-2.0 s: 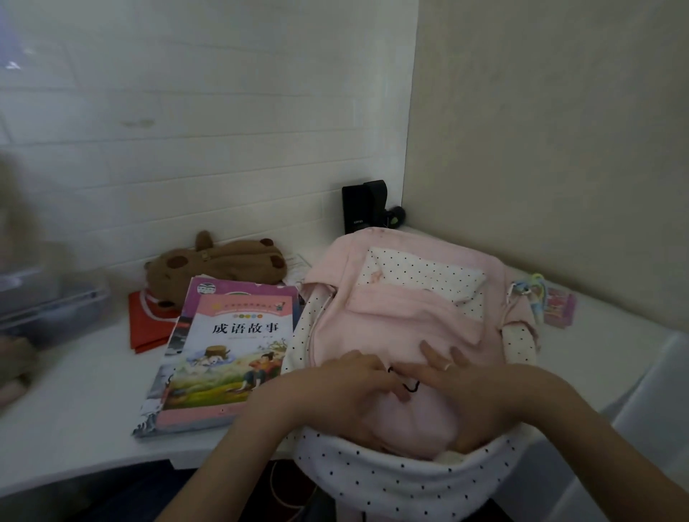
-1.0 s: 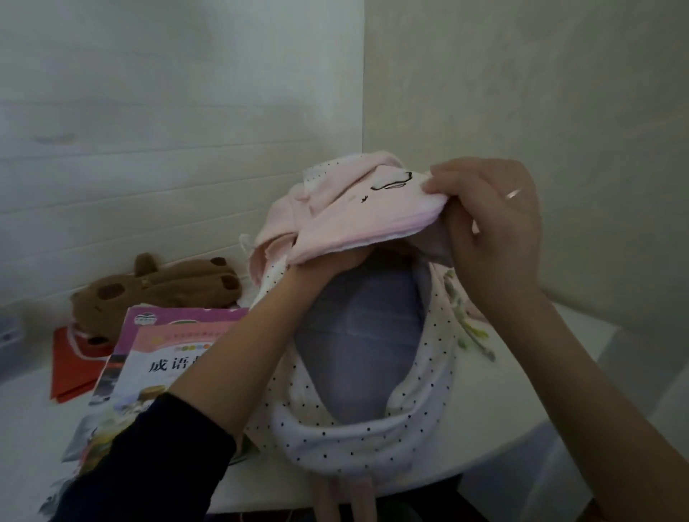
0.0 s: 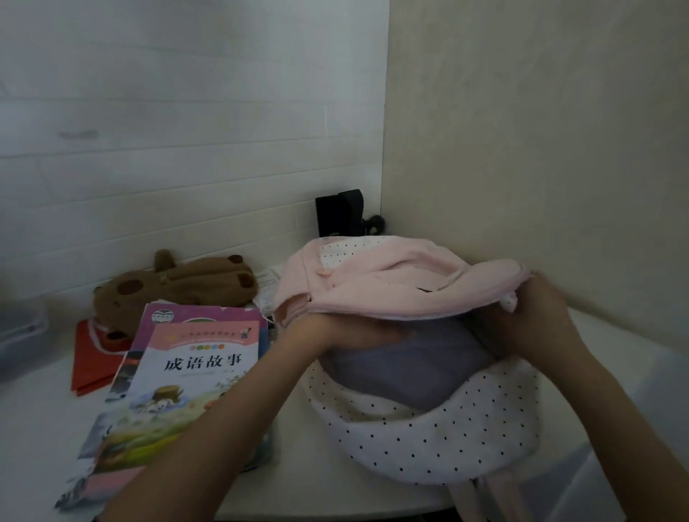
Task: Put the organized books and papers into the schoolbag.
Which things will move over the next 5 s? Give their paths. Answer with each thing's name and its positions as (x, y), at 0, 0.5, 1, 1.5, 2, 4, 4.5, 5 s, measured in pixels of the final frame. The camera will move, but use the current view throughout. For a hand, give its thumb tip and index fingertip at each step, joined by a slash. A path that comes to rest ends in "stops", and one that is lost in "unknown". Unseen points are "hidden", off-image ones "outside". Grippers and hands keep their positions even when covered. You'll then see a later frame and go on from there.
pink and white polka-dot backpack: (415, 350) (405, 343) (405, 343) (405, 343) (405, 343) (410, 362) (380, 337) (379, 335)
stack of books: (172, 393) (172, 393) (166, 405) (86, 315) (127, 359) (387, 352) hidden hidden
left hand: (395, 338)/(385, 298) (259, 324)/(266, 332) (178, 354)/(179, 349) (122, 325)/(100, 288) (140, 306)/(148, 290) (476, 168)/(444, 169) (351, 187)/(349, 200) (420, 503)/(443, 378)
right hand: (482, 293)/(499, 312) (389, 297)/(358, 309) (222, 375)/(230, 344) (194, 316)/(213, 291) (234, 300)/(240, 278) (379, 295)/(384, 288) unknown

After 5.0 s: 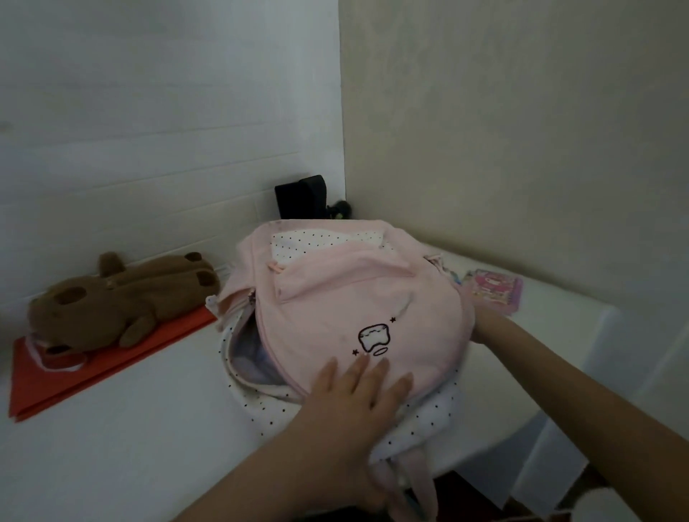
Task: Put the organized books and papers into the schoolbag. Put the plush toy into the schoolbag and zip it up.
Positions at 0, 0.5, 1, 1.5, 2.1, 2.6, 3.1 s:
pink and white polka-dot backpack: (350, 323) (349, 322) (336, 238) (330, 305) (355, 320) (353, 314) (353, 314)
left hand: (394, 486)/(410, 361) (388, 463)/(387, 394) (301, 213)/(282, 199) (357, 336)/(348, 317) (261, 343)/(262, 341) unknown
right hand: (438, 309)/(432, 301) (450, 309)/(426, 299) (423, 346)/(395, 329) (463, 309)/(459, 287) (320, 378)/(296, 333) unknown

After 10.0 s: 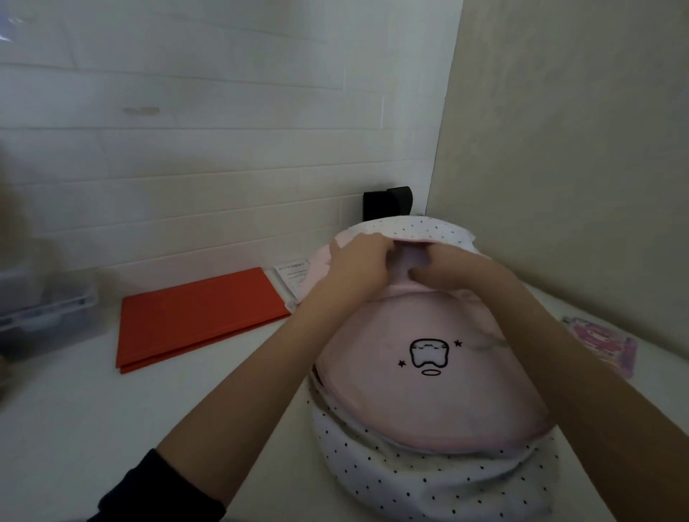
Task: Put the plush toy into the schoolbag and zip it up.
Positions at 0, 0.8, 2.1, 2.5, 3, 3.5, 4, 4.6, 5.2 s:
small pink spiral notebook: (603, 344) (603, 344) (603, 344) (603, 344) (619, 360) (606, 257) (443, 280) (418, 273) (427, 262)
ruler set in clear packet with white label: (293, 279) (301, 274) (457, 325) (479, 307) (485, 315) (424, 393) stops
left hand: (379, 262)/(394, 256) (306, 274)/(292, 282) (456, 342)/(493, 321) (473, 325)/(490, 277) (472, 332)/(485, 284) (441, 287)/(427, 265) (407, 268)/(406, 244) (406, 286)/(405, 252) (406, 271)/(407, 265)
right hand: (407, 267)/(411, 250) (367, 275)/(366, 283) (548, 310)/(528, 307) (554, 331)/(580, 324) (567, 340)/(573, 335) (640, 238)/(580, 225) (448, 282)/(432, 289) (445, 262)/(441, 250) (476, 251)/(464, 259)

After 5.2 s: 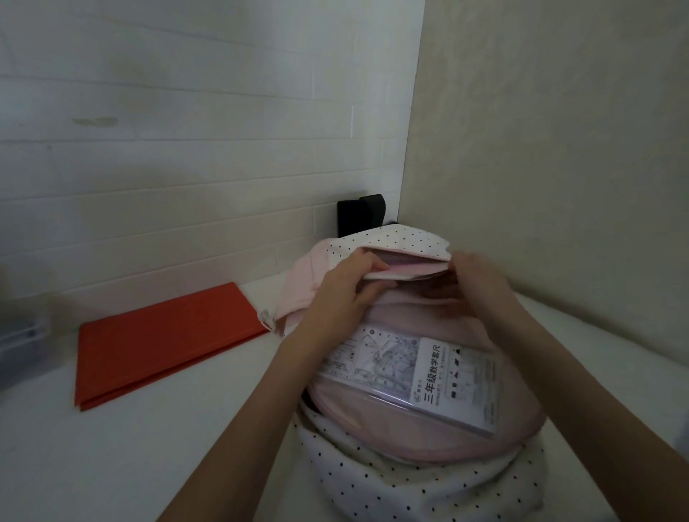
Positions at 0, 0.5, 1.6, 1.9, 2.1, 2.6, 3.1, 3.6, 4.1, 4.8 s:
small pink spiral notebook: (407, 269) (445, 232) (402, 265) (394, 272) (398, 267) (395, 265) hidden hidden hidden hidden
ruler set in clear packet with white label: (409, 375) (409, 375) (409, 375) (409, 375) (409, 375) (409, 375) (457, 400) (518, 388) (524, 441) (426, 414)
left hand: (387, 280)/(388, 273) (388, 281)/(369, 267) (390, 287)/(384, 247) (391, 291)/(383, 255) (388, 288)/(377, 253) (369, 292)/(367, 274) (339, 303)/(344, 301) (416, 458)/(410, 399) (356, 360)/(358, 361) (349, 284)/(360, 274)
right hand: (453, 256)/(441, 264) (449, 237)/(447, 235) unknown

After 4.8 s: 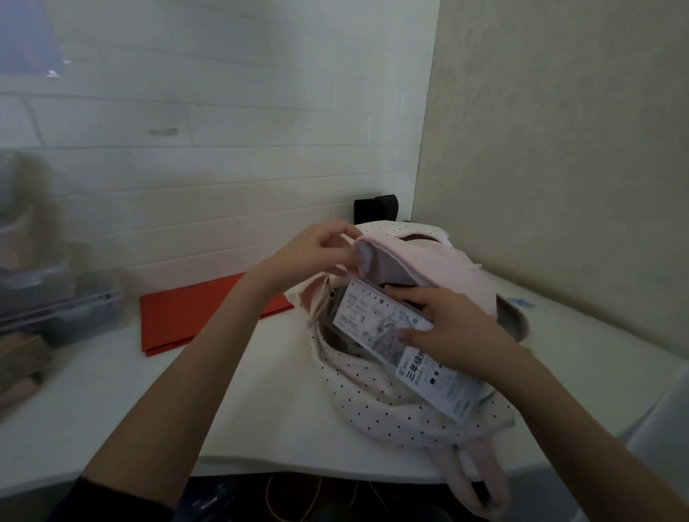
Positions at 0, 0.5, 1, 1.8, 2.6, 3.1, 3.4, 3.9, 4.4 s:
ruler set in clear packet with white label: (409, 348) (405, 321) (367, 326) (338, 323) (311, 311) (312, 303) (317, 289) (317, 289) hidden
left hand: (357, 257)/(365, 249) (323, 322)/(324, 316) (286, 305)/(289, 302) (300, 289)/(295, 286) (310, 288)/(300, 305) (298, 295)/(290, 308) (316, 295)/(304, 293) (320, 333)/(316, 311) (350, 269)/(345, 268)
right hand: (391, 328)/(375, 284) (415, 312)/(390, 256) (354, 303)/(347, 280) (331, 298)/(334, 276) (316, 357)/(304, 266) (315, 322)/(312, 275) (361, 394)/(352, 336) (365, 381)/(372, 380) (339, 234)/(344, 230)

